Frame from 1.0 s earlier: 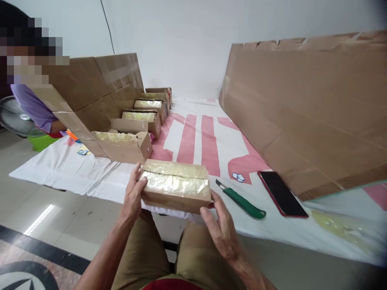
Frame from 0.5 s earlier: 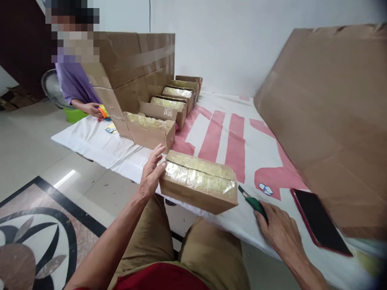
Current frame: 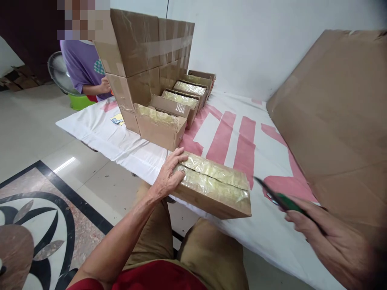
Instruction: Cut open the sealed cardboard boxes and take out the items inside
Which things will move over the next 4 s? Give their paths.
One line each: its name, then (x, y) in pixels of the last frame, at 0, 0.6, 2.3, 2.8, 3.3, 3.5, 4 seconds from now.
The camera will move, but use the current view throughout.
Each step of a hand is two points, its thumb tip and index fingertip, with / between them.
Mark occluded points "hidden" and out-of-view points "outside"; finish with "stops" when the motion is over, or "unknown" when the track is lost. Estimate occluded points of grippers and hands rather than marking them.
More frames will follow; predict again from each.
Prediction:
cardboard box with shiny yellowish tape: (212, 186) (197, 181) (211, 186) (214, 188) (214, 189) stops
green utility knife: (289, 205) (205, 173) hidden (295, 208) (351, 209) (319, 230) (317, 261)
left hand: (180, 173)/(189, 158) (180, 174)/(188, 157) (178, 172)/(187, 158) (180, 174)/(189, 159) (181, 172)/(185, 155) (179, 171)/(175, 155) (182, 179)/(176, 165)
right hand: (281, 207)/(268, 195) (213, 178)/(215, 178) unknown

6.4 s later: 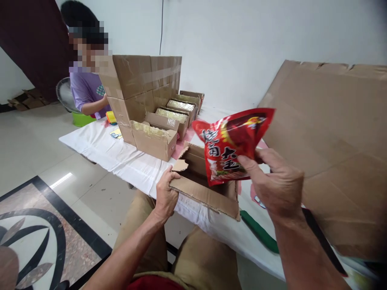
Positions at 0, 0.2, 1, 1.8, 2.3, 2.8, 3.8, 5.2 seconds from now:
cardboard box with shiny yellowish tape: (204, 184) (204, 165) (208, 159) (208, 159) (208, 159) (208, 159) (209, 186) (195, 188)
red snack packet: (233, 145) (279, 136) (196, 180) (153, 178) (150, 156) stops
left hand: (173, 186)/(180, 179) (177, 176)/(180, 168) (176, 175)/(176, 163) (135, 177)/(136, 168) (137, 153)/(135, 149) (140, 163)/(141, 156) (182, 187)/(170, 166) (137, 162)/(138, 152)
right hand: (240, 155)/(238, 156) (280, 148)/(278, 145) (238, 178)/(240, 167) (164, 186)/(163, 180) (157, 162)/(160, 162) (160, 171)/(161, 169) (229, 213)/(238, 195) (199, 210)/(202, 207)

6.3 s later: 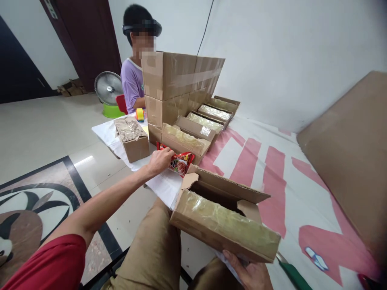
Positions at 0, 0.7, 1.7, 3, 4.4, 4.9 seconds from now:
cardboard box with shiny yellowish tape: (224, 216) (181, 191) (169, 167) (177, 161) (191, 147) (191, 147)
red snack packet: (178, 161) (166, 149) hidden hidden hidden hidden
open cardboard box with ragged taped flap: (185, 143) (185, 143) (185, 143) (193, 138) (202, 127) (202, 127)
left hand: (170, 157)/(172, 159) (145, 201)/(150, 183) (159, 190)/(154, 179) (170, 177)/(163, 174) (174, 174)/(175, 168) (120, 120)/(116, 118)
right hand: (226, 249)/(226, 240) (192, 222)/(199, 208) (179, 199)/(187, 183) (187, 186)/(194, 175) (207, 183)/(205, 179) (148, 158)/(153, 146)

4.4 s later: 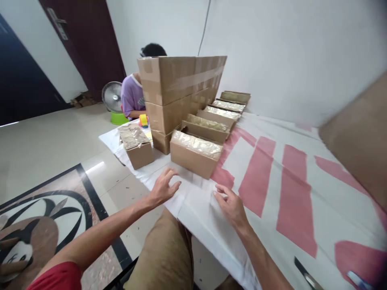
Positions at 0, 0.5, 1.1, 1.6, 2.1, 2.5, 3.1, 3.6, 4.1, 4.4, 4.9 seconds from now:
green utility knife: (311, 280) (311, 280) (311, 280) (311, 280) outside outside (270, 228) (330, 252) (304, 245) (385, 282) (334, 257)
cardboard box with torn corrugated top: (135, 144) (138, 145) (162, 186) (245, 226) (252, 229) (253, 228) (244, 226) (250, 225) (250, 226) (250, 224) (250, 228)
left hand: (177, 182)/(178, 175) (121, 129)/(117, 127) (134, 183)/(135, 177) (213, 219)/(207, 205) (225, 200)/(227, 189) (216, 201)/(226, 188) (217, 205)/(225, 187) (216, 207)/(223, 187) stops
right hand: (213, 190)/(212, 186) (150, 166)/(154, 153) (199, 193)/(197, 179) (326, 271)/(294, 242) outside outside (272, 227)/(269, 227) (332, 251)/(338, 264) (296, 240)/(288, 234) (375, 276)/(372, 284) (315, 243)/(300, 236)

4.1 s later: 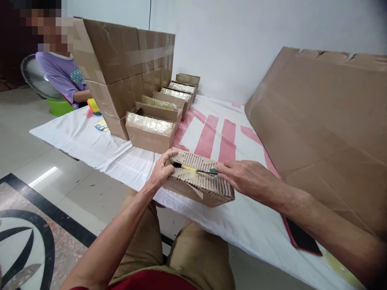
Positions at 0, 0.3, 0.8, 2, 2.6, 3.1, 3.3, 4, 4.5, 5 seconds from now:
green utility knife: (216, 172) (248, 177) (224, 169) (233, 166) (276, 175) (244, 215) stops
cardboard box with torn corrugated top: (198, 177) (199, 177) (199, 179) (201, 181) (203, 182) (206, 185) (203, 184) (198, 180) (205, 167) (210, 166)
yellow snack box: hidden hidden hidden hidden hidden (203, 178) (203, 178) (194, 175) (200, 158) (230, 143)
left hand: (172, 170)/(177, 154) (171, 169)/(177, 154) (169, 169)/(174, 152) (177, 171)/(183, 168) (177, 173)/(188, 159) (171, 194)/(181, 196) (172, 188)/(181, 193) (172, 197)/(179, 202) (176, 179)/(183, 184) (180, 177)/(187, 164)
right hand: (219, 174)/(216, 173) (251, 180)/(251, 185) (226, 171)/(222, 171) (234, 167)/(224, 166) (281, 178)/(270, 177) (244, 205)/(241, 200) (237, 193)/(223, 188) (201, 177)/(202, 169) (207, 168)/(209, 161) (250, 143)/(251, 135)

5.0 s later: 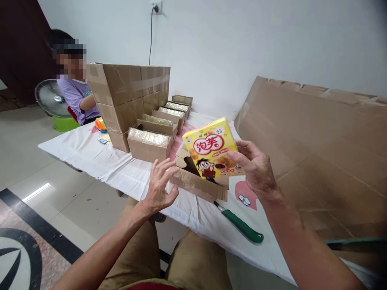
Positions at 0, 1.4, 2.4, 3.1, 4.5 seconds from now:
yellow snack box: (213, 150) (108, 177) (137, 126) (139, 154) (142, 155)
left hand: (176, 181)/(180, 169) (96, 182)/(101, 168) (108, 135)/(109, 125) (129, 158)/(132, 153) (169, 188)/(167, 170)
right hand: (226, 150)/(229, 144) (154, 160)/(162, 155) (155, 141)/(163, 129) (150, 164)/(154, 157) (242, 216)/(238, 213)

